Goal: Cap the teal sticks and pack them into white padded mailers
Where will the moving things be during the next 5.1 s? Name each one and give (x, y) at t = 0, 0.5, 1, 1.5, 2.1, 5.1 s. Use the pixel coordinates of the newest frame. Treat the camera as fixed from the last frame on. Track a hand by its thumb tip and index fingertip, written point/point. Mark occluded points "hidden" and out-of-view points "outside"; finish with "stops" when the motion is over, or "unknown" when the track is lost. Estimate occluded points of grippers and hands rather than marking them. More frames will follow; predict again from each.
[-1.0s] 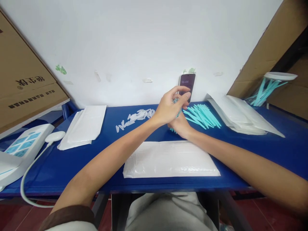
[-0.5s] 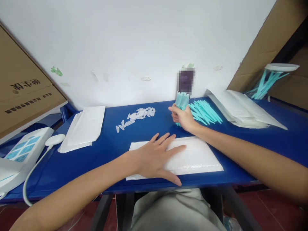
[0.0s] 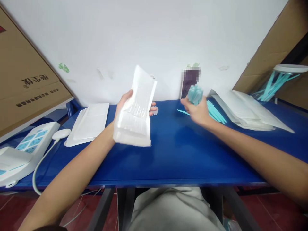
white padded mailer: (136, 108) (139, 106) (131, 98) (137, 102) (148, 126) (271, 108)
bunch of teal sticks: (195, 96) (167, 129) (167, 120) (171, 116) hidden hidden
white padded mailer: (91, 121) (91, 121) (91, 121) (91, 121) (91, 121) (94, 109)
left hand: (136, 89)/(153, 100) (128, 89)/(149, 98) (128, 93)/(140, 96) (137, 97)/(148, 97) (151, 111)/(158, 117) (107, 104)/(105, 96)
right hand: (180, 101)/(189, 105) (169, 127)/(171, 128) (173, 121)/(172, 120) (173, 119)/(173, 117) (180, 70)/(180, 75) (192, 108)/(194, 106)

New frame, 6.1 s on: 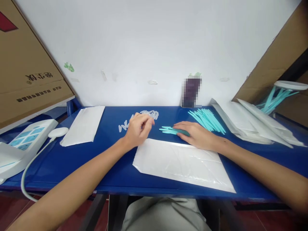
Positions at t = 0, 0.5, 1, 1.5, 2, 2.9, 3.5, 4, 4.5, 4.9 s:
bunch of teal sticks: (171, 130) (168, 131) (177, 132) (174, 131) (175, 132) (178, 133) stops
left hand: (152, 120)/(153, 126) (158, 130)/(161, 126) (159, 137)/(164, 126) (159, 130)/(163, 125) (158, 129)/(162, 125) (159, 129)/(163, 126) stops
right hand: (178, 134)/(171, 130) (177, 134)/(172, 132) (188, 124)/(188, 126) (182, 131)/(176, 130) (182, 129)/(176, 129) (186, 126)/(178, 123) (186, 125)/(190, 127) (187, 121)/(186, 123) (187, 124)/(182, 120) (189, 125)/(181, 122)

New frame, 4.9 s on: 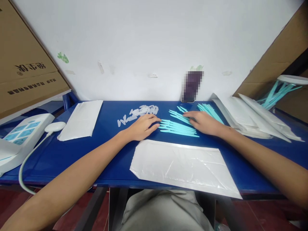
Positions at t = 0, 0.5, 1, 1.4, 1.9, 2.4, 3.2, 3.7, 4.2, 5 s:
bunch of teal sticks: (178, 128) (177, 128) (177, 128) (178, 128) (178, 129) (174, 127) (175, 127) (174, 125) (178, 120) (175, 118)
left hand: (160, 125)/(162, 122) (159, 123)/(162, 120) (153, 116)/(147, 126) (151, 117)/(148, 124) (144, 114)/(141, 115) (135, 114)/(133, 111) (134, 116)/(133, 112) (135, 114)/(133, 110) (133, 122)/(125, 116) (133, 106)/(136, 104)
right hand: (189, 120)/(181, 117) (183, 120)/(176, 120) (183, 121)/(177, 119) (185, 120)/(181, 120) (184, 121)/(181, 122) (177, 135)/(172, 126) (178, 134)/(172, 131) (181, 131)/(179, 133) (183, 120)/(188, 123) (180, 119)/(184, 124)

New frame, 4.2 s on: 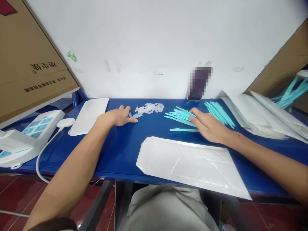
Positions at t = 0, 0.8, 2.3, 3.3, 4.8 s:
single teal stick: hidden hidden (172, 121) (176, 120) (182, 137)
small translucent cap: hidden (138, 99) (163, 123) (167, 120) (169, 132)
left hand: (138, 120)/(130, 113) (139, 103)/(142, 101) (161, 123)/(160, 124) (165, 118)/(167, 119) (167, 118)/(167, 120)

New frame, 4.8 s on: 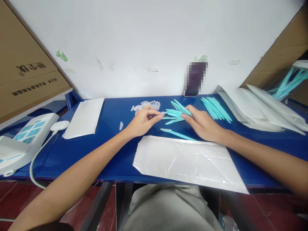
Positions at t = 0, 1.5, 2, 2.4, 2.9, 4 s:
left hand: (163, 116)/(164, 118) (153, 116)/(154, 110) (148, 116)/(149, 115) (150, 117)/(152, 117) (156, 113)/(157, 111) (155, 115)/(156, 114)

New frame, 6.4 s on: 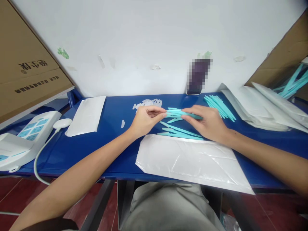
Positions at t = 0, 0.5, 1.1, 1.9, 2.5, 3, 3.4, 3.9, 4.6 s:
small translucent cap: hidden hidden hidden (163, 113) (163, 113) (166, 116) (169, 122) (172, 122) hidden
left hand: (168, 115)/(167, 113) (168, 121)/(168, 106) (144, 113)/(143, 112) (162, 109)/(154, 121) (161, 108)/(152, 120) (164, 112)/(155, 123) (169, 121)/(158, 127) (173, 124)/(162, 128) (135, 111)/(129, 113)
right hand: (184, 116)/(179, 115) (183, 116)/(179, 114) (182, 118)/(180, 117) (183, 119)/(180, 117) (183, 118)/(179, 116) (182, 120)/(178, 119) (181, 125)/(175, 123) (181, 124)/(175, 124) (183, 122)/(182, 121)

